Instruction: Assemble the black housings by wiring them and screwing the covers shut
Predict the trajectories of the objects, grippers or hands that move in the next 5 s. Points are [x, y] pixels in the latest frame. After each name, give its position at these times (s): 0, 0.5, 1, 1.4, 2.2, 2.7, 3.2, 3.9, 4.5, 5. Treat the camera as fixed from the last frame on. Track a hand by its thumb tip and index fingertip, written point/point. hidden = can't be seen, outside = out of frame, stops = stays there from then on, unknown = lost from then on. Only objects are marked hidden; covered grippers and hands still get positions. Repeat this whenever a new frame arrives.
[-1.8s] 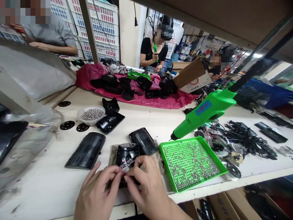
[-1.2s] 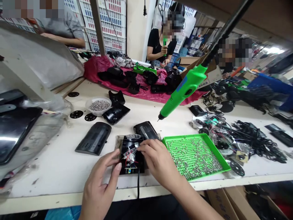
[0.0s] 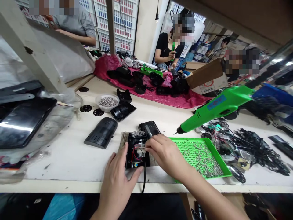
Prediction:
left hand: [140, 164]/[128, 142] [138, 164]/[127, 143] [136, 163]/[128, 141] [137, 162]/[129, 141] [140, 164]/[130, 142] [140, 163]/[130, 143] [138, 168]/[141, 159] [140, 167]/[143, 160] stops
right hand: [147, 146]/[146, 150] [143, 147]/[144, 149] [146, 148]/[147, 152] [147, 146]/[147, 152] [147, 148]/[150, 149] [146, 178]/[149, 178] [152, 169]/[149, 170] [155, 160]/[153, 168] [153, 162]/[150, 166] [153, 163]/[149, 164]

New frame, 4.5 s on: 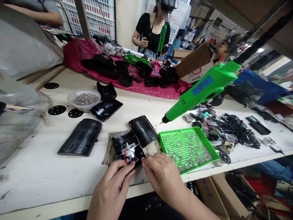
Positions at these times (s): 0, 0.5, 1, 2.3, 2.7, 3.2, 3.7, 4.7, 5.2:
black housing with wiring and power cord: [128, 150] [128, 150] [132, 150] [121, 166] [115, 158] [117, 156] [114, 165] [114, 167] [120, 165]
curved black cover with bracket: [143, 130] [143, 130] [143, 130] [143, 131] [141, 131] [149, 131] [126, 152] [129, 150] [130, 151]
left hand: [131, 172]/[134, 164] [131, 170]/[135, 164] [120, 181]/[125, 168] [102, 159]/[112, 149] [95, 156]/[103, 144] [95, 154]/[110, 140] [102, 153]/[118, 145] [102, 161]/[118, 142] [128, 155]/[117, 142]
right hand: [145, 163]/[142, 168] [145, 164]/[141, 165] [153, 158]/[147, 156] [146, 143]/[150, 128] [143, 144]/[146, 125] [148, 154]/[158, 128] [125, 183]/[134, 151] [131, 177]/[136, 147] [132, 176]/[139, 149]

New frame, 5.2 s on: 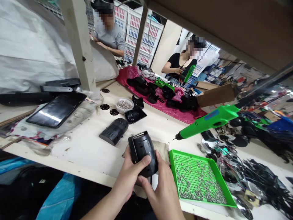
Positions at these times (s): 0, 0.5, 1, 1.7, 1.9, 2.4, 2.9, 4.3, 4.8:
black housing with wiring and power cord: [138, 159] [141, 156] [139, 160] [144, 161] [147, 159] [141, 158] [145, 159] [144, 149] [144, 149]
curved black cover with bracket: [144, 155] [141, 150] [138, 159] [140, 160] [142, 156] [134, 149] [134, 150] [158, 141] [158, 141]
left hand: [149, 151]/[139, 141] [149, 149]/[141, 141] [147, 162]/[134, 147] [154, 170]/[139, 150] [155, 159]/[141, 144] [135, 145]/[139, 139] [135, 146]/[138, 139] [135, 136]/[136, 131] [140, 164]/[145, 156]
right hand: [144, 174]/[156, 152] [146, 174]/[157, 148] [143, 180]/[157, 155] [143, 184]/[162, 156] [146, 180]/[158, 150] [158, 169]/[158, 170] [155, 170]/[152, 168] [150, 172]/[149, 159] [153, 174]/[151, 165]

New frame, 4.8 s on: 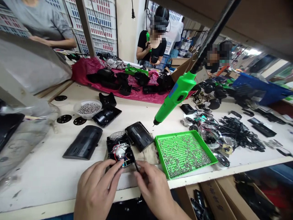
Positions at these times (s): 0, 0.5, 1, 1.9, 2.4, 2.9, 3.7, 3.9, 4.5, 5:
black housing with wiring and power cord: [121, 152] [123, 147] [122, 149] [121, 151] [125, 148] [124, 151] [130, 152] [130, 152] [130, 152] [130, 156]
curved black cover with bracket: [139, 136] [139, 136] [139, 136] [139, 136] [139, 134] [139, 135] [145, 133] [147, 138] [144, 144] [147, 136]
left hand: [121, 170]/[123, 159] [129, 166]/[130, 158] [127, 169]/[129, 161] [117, 176]/[123, 166] [116, 176]/[122, 164] [118, 168]/[113, 151] [126, 166]/[116, 149] [129, 166]/[122, 153] [117, 158]/[118, 150] [128, 161]/[116, 143]
right hand: [138, 172]/[135, 164] [141, 154]/[137, 153] [137, 161]/[133, 157] [135, 171]/[131, 159] [145, 145]/[145, 133] [140, 146]/[145, 128] [144, 148]/[155, 129] [145, 153]/[156, 134] [143, 163]/[154, 143] [147, 152]/[151, 137]

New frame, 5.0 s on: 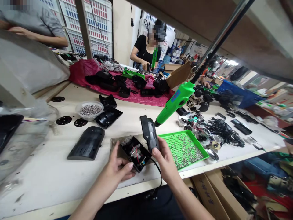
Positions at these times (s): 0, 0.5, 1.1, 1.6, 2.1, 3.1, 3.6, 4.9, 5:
black housing with wiring and power cord: [135, 154] [134, 156] [132, 158] [134, 157] [141, 161] [143, 159] [132, 160] hidden hidden
curved black cover with bracket: [150, 135] [149, 145] [138, 152] [139, 153] [141, 158] [133, 156] [118, 154] hidden hidden
left hand: [134, 158]/[119, 143] [135, 161]/[122, 145] [133, 165]/[122, 148] [133, 157]/[124, 147] [149, 156]/[133, 148] [140, 159]/[129, 148] [118, 155]/[126, 147] unknown
right hand: [153, 148]/[154, 136] [152, 164]/[158, 140] [142, 169]/[146, 146] [143, 169]/[147, 145] [151, 177]/[156, 154] [148, 165]/[144, 150] [146, 168]/[145, 170] [181, 131]/[174, 117] [190, 111]/[174, 103]

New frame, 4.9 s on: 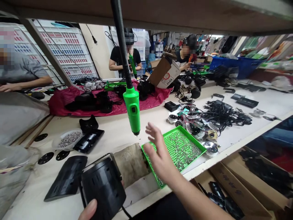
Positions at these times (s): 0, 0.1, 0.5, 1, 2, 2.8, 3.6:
black housing with wiring and power cord: hidden hidden [105, 191] [116, 189] [117, 191] [120, 195] [115, 186]
curved black cover with bracket: hidden hidden [105, 184] [116, 183] [116, 185] [120, 190] [114, 180]
green electric screwdriver: [133, 111] [133, 111] [123, 123] [169, 136] hidden [127, 164] [158, 178]
right hand: [140, 144]/[144, 124] [141, 120]/[138, 110] [123, 123]/[115, 120] [146, 155]/[138, 130] unknown

